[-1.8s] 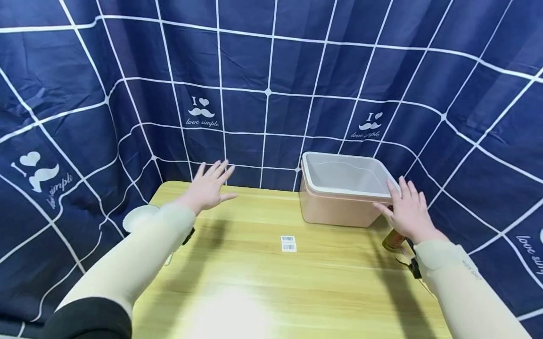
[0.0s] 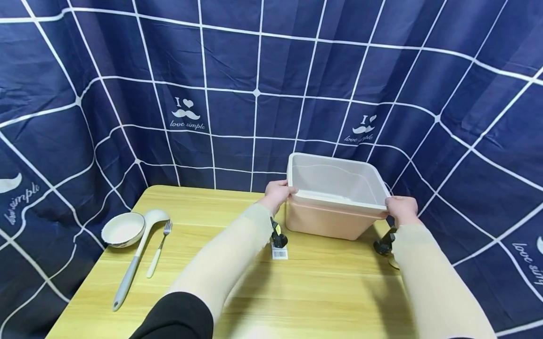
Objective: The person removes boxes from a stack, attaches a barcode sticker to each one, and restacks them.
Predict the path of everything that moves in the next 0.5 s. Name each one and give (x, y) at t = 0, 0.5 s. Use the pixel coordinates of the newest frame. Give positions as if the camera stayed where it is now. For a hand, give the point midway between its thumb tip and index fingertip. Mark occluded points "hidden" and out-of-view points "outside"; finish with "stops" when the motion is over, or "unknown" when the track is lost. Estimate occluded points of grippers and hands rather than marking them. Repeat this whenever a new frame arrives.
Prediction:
white plastic box: (337, 185) (343, 172)
left hand: (303, 186) (306, 161)
right hand: (397, 203) (403, 188)

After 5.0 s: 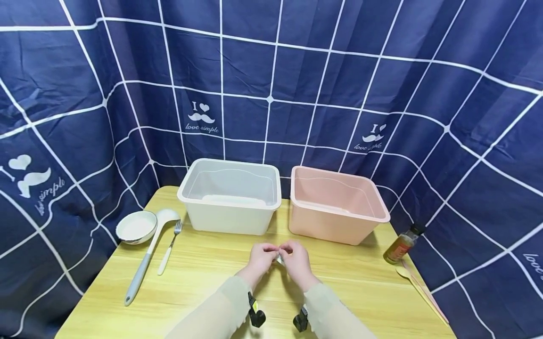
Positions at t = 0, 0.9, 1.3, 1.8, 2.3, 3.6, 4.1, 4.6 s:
barcode sticker: (283, 250) (282, 253) (293, 244) (289, 245) hidden (309, 244) (325, 234) (331, 229)
light blue sticker backing sheet: (280, 259) (281, 259) (278, 255) (269, 256) stops
left hand: (287, 254) (285, 258) (277, 258) (271, 256) (288, 243) (315, 247) (329, 237) (337, 235)
right hand: (287, 251) (294, 252) (307, 243) (304, 245) (289, 244) (323, 255) (336, 245) (341, 236)

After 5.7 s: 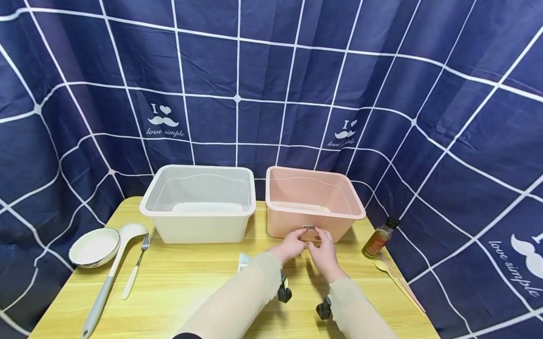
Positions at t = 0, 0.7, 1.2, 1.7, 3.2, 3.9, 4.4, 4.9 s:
barcode sticker: (242, 267) (242, 267) (242, 267) (242, 267) (251, 268) (253, 269) (257, 269) (260, 266)
left hand: (316, 239) (313, 238) (306, 242) (256, 251) (261, 265) (263, 269) (258, 268) (247, 264)
right hand: (321, 236) (322, 238) (316, 243) (286, 254) (260, 268) (262, 269) (268, 267) (275, 266)

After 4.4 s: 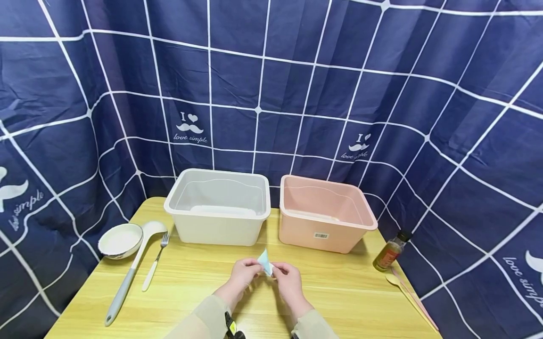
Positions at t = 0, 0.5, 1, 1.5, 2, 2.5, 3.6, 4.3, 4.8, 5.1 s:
barcode sticker: (271, 269) (274, 267) (273, 269) (267, 264) (261, 259) (241, 256) (219, 234) stops
light blue sticker backing sheet: (265, 262) (258, 260) (256, 272) stops
left hand: (270, 270) (260, 265) (255, 266) (277, 270) (267, 268) (242, 257) (220, 236) stops
right hand: (280, 269) (287, 269) (288, 272) (280, 267) (271, 265) (256, 262) (228, 244) stops

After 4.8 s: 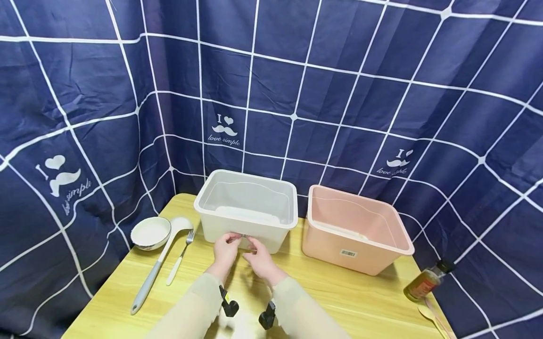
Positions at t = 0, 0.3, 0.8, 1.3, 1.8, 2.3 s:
white plastic box: (247, 209) (247, 209) (247, 209) (247, 209) (246, 212) (252, 181)
barcode sticker: (243, 236) (244, 236) (244, 236) (244, 236) (244, 237) (250, 212)
left hand: (248, 240) (248, 240) (237, 248) (199, 211) (203, 208) (199, 179)
right hand: (252, 248) (252, 247) (266, 253) (301, 234) (299, 229) (317, 205)

